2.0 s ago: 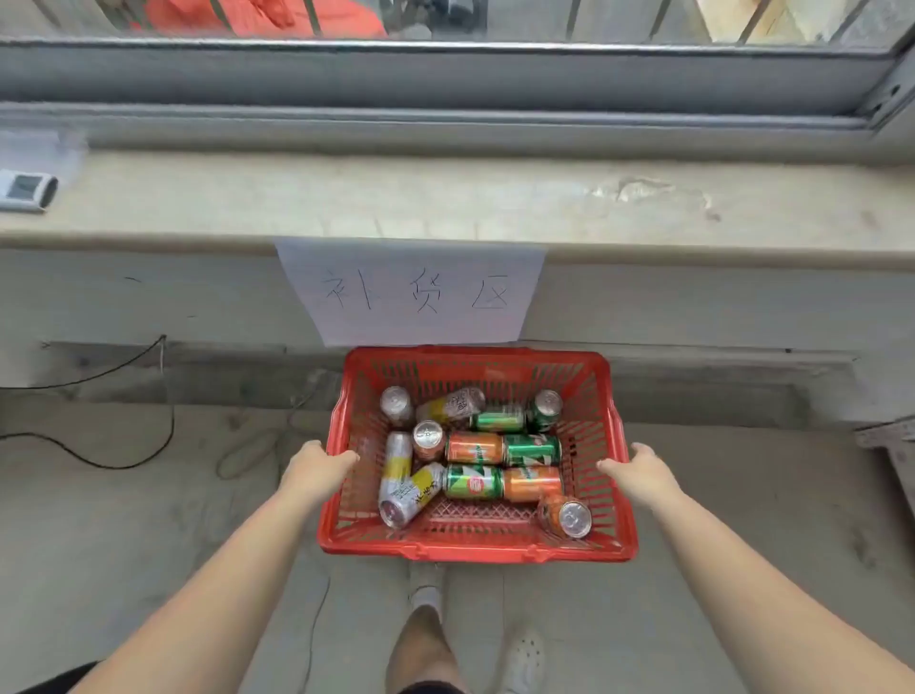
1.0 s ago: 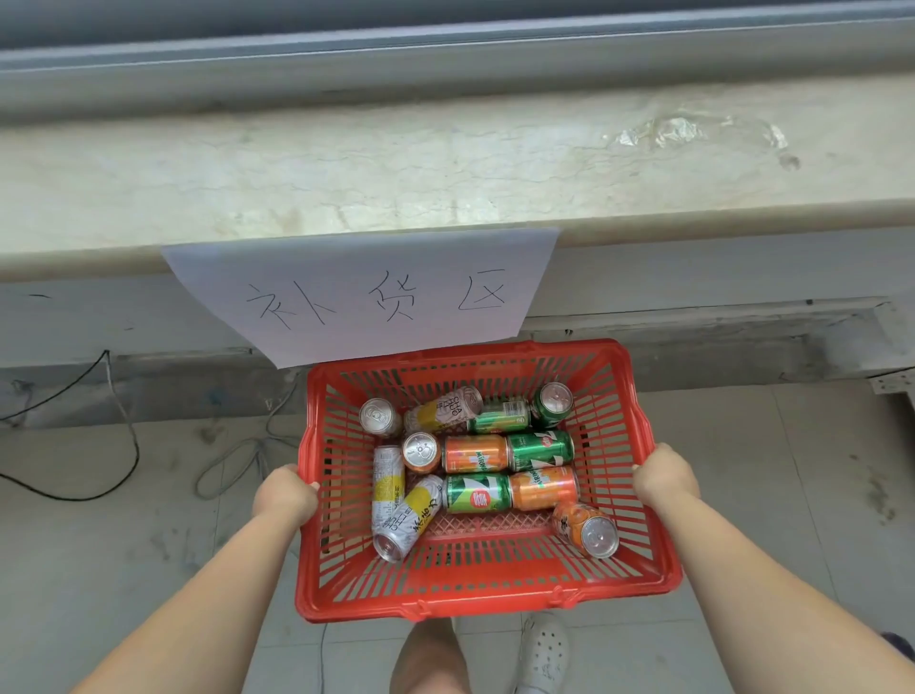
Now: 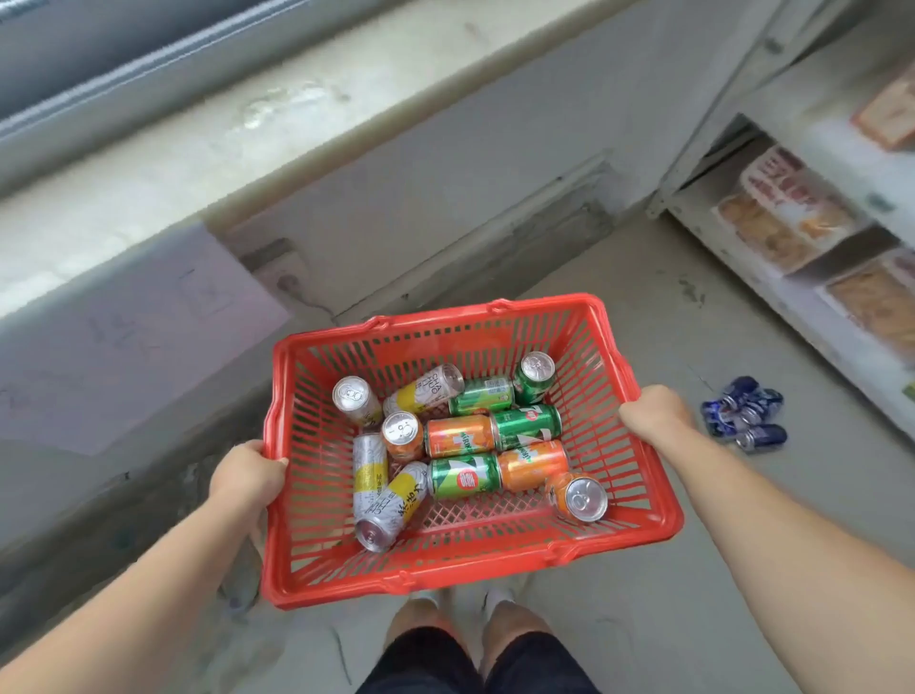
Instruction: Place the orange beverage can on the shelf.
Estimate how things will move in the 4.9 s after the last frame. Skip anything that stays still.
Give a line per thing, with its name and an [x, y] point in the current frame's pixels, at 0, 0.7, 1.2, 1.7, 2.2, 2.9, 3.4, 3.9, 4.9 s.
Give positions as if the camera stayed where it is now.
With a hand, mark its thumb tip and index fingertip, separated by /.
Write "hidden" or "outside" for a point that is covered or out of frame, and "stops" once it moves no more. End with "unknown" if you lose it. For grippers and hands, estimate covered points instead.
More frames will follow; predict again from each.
red plastic shopping basket: [465, 451] [715, 436] [910, 436] outside outside outside outside stops
orange Mirinda can: [403, 436] [655, 386] [842, 374] outside outside outside [914, 474] outside [885, 466]
orange Mirinda can: [460, 436] [711, 427] [887, 427] outside outside outside outside outside outside
slim silver and yellow can: [393, 508] [575, 433] [728, 400] [825, 419] [869, 465] [863, 481] [843, 484] stops
green 7-Up can: [465, 477] [644, 463] [781, 454] [869, 474] [909, 511] [897, 515] [875, 515] [864, 517] [864, 517]
slim silver and yellow can: [357, 402] [606, 334] [786, 326] [883, 360] [910, 407] [897, 430] [874, 436] stops
slim silver and yellow can: [370, 472] [564, 393] [720, 366] [815, 390] [854, 436] [849, 454] [833, 459] stops
left hand: [282, 458]/[280, 454] [570, 316]/[562, 315] [772, 284]/[760, 283] [881, 325]/[869, 323] [913, 381]/[907, 380] [895, 421]/[887, 419] [865, 429]/[857, 427] [883, 431]/[902, 418] [873, 480]/[877, 456]
right hand: [629, 410]/[636, 409] [907, 526]/outside outside outside outside outside outside outside [888, 506]/[908, 496]

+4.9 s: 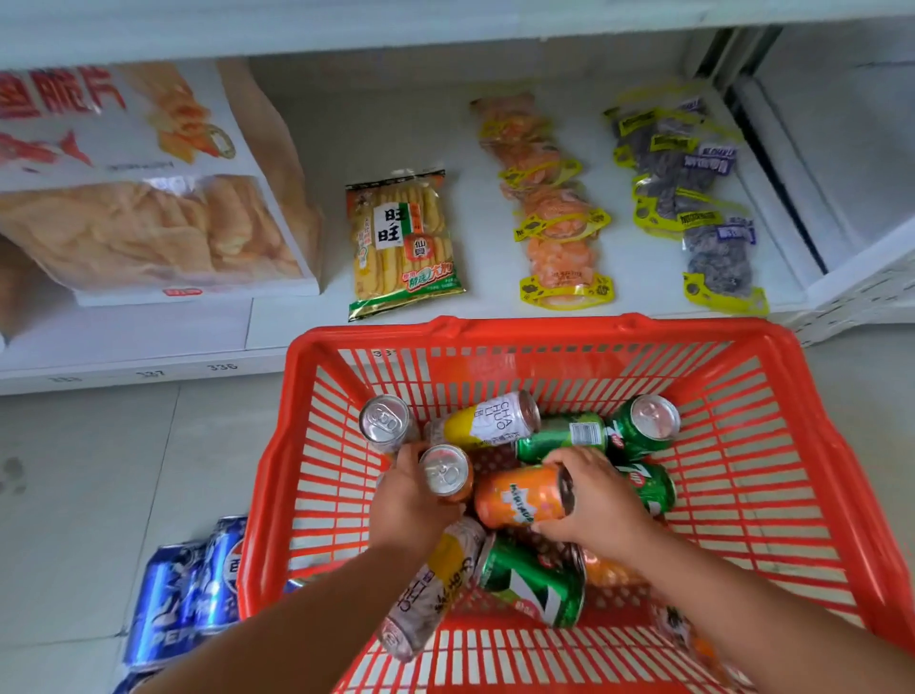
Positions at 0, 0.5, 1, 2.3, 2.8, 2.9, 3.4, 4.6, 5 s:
orange Mirinda can: [522, 495] [524, 492] [539, 472] hidden hidden hidden hidden hidden hidden
left hand: [468, 509]/[435, 453] [482, 508]/[456, 451] [494, 512]/[454, 448] unknown
right hand: [527, 526]/[536, 456] [502, 527]/[519, 454] [514, 514]/[545, 444] unknown

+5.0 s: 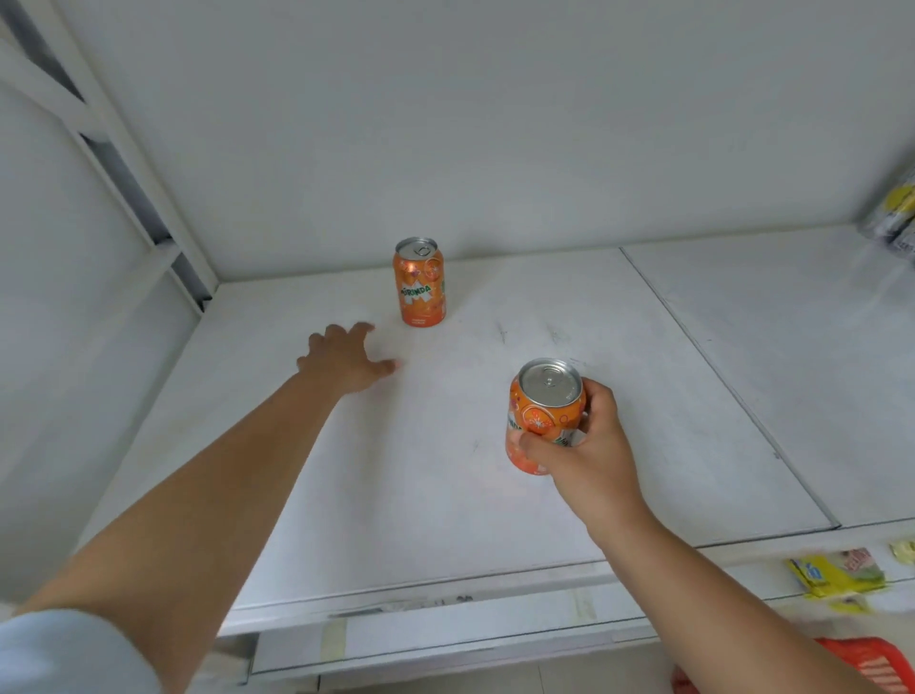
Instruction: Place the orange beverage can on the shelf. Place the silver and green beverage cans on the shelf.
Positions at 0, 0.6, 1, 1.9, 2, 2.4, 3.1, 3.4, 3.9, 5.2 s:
orange Mirinda can: [545, 416] [431, 347] [419, 319] stops
left hand: [394, 366]/[362, 331] [336, 446]/[317, 397] [334, 448]/[318, 399] [344, 464]/[327, 422] [357, 473]/[339, 430] [502, 526]/[485, 496] outside outside outside outside
right hand: [510, 439]/[550, 387] [403, 359]/[443, 316] [394, 330]/[434, 295] [432, 406]/[456, 366] [452, 429]/[471, 387] [617, 530]/[621, 486] outside outside outside outside

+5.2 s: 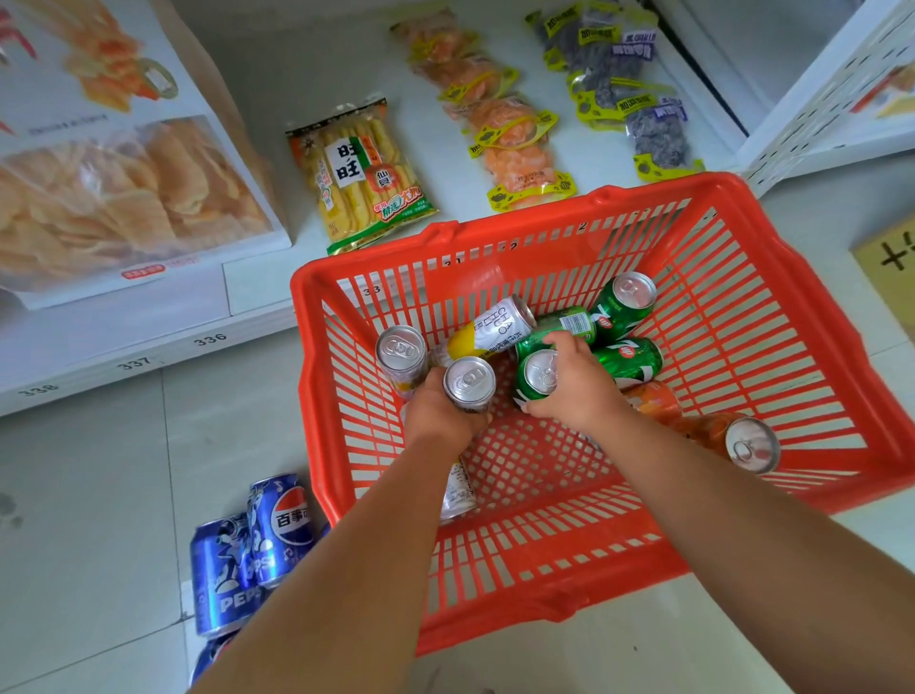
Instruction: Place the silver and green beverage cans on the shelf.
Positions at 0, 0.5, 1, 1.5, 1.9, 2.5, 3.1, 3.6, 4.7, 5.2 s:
slim silver and yellow can: [469, 388] [473, 386] [451, 395] hidden hidden hidden hidden hidden hidden hidden
green 7-Up can: [540, 378] [540, 377] [613, 365] hidden hidden hidden hidden hidden hidden hidden
left hand: [491, 419]/[459, 377] [496, 415]/[463, 380] [499, 425]/[436, 357] unknown
right hand: [521, 408]/[541, 340] [523, 408]/[536, 351] [573, 392]/[608, 306] unknown

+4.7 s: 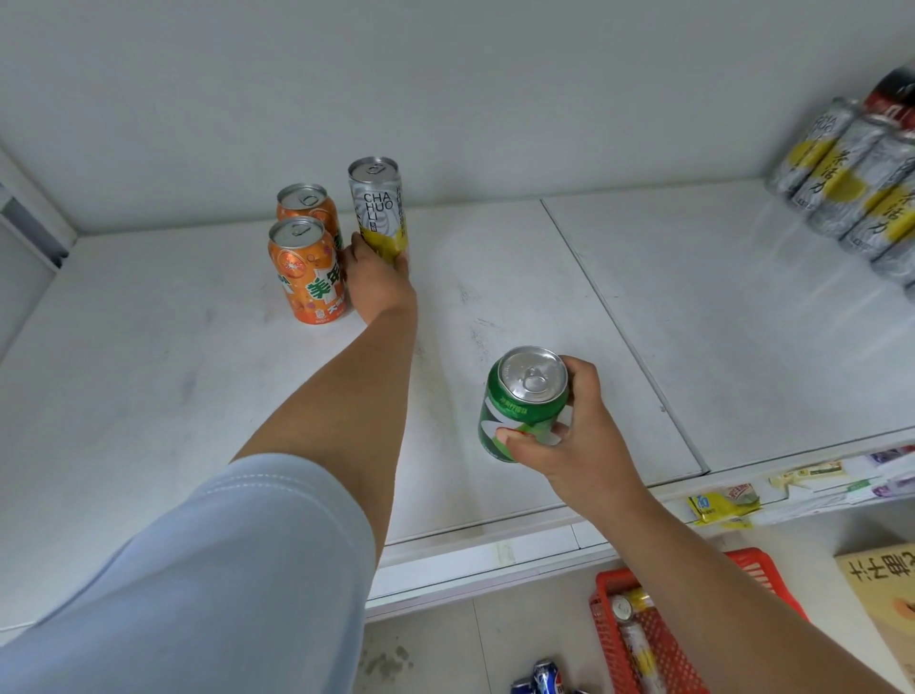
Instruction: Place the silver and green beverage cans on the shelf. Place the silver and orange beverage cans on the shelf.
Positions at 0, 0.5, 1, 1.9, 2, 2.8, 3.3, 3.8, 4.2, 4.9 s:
green 7-Up can: [522, 405] [522, 392] [464, 257] [444, 220] [443, 221] hidden hidden hidden hidden hidden
slim silver and yellow can: [642, 658] [642, 658] [642, 658] [642, 658] [642, 658] [642, 658] [642, 658] [642, 658] [642, 658] [667, 628]
left hand: [397, 254]/[349, 237] [341, 390]/[328, 354] [302, 413]/[282, 366] [300, 415]/[285, 368] [300, 414]/[285, 367] [646, 672]/[633, 631] outside [709, 685]/[689, 649] [631, 630]/[623, 593] [637, 625]/[619, 597]
right hand: [493, 440]/[533, 368] [497, 416]/[535, 352] [448, 272]/[483, 225] [428, 233]/[464, 192] [429, 240]/[475, 198] [775, 672]/[760, 623] outside outside/[771, 677] [663, 678]/[669, 661] [679, 640]/[681, 618]

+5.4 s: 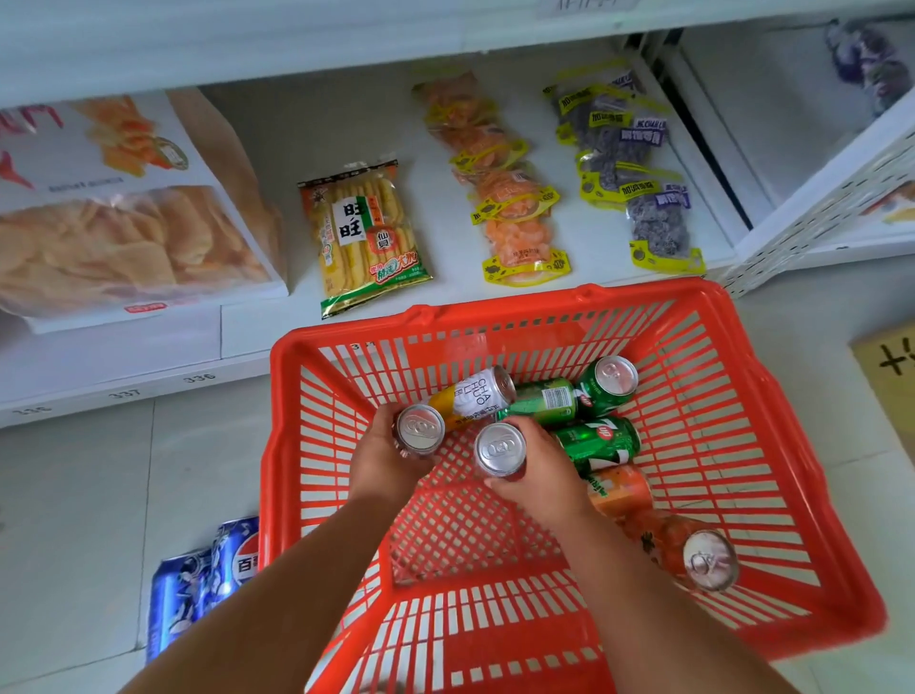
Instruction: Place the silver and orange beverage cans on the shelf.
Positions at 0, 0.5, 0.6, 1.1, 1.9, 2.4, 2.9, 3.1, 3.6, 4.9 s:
slim silver and yellow can: [500, 452] [494, 444] [506, 442] [828, 424] hidden hidden hidden hidden hidden hidden

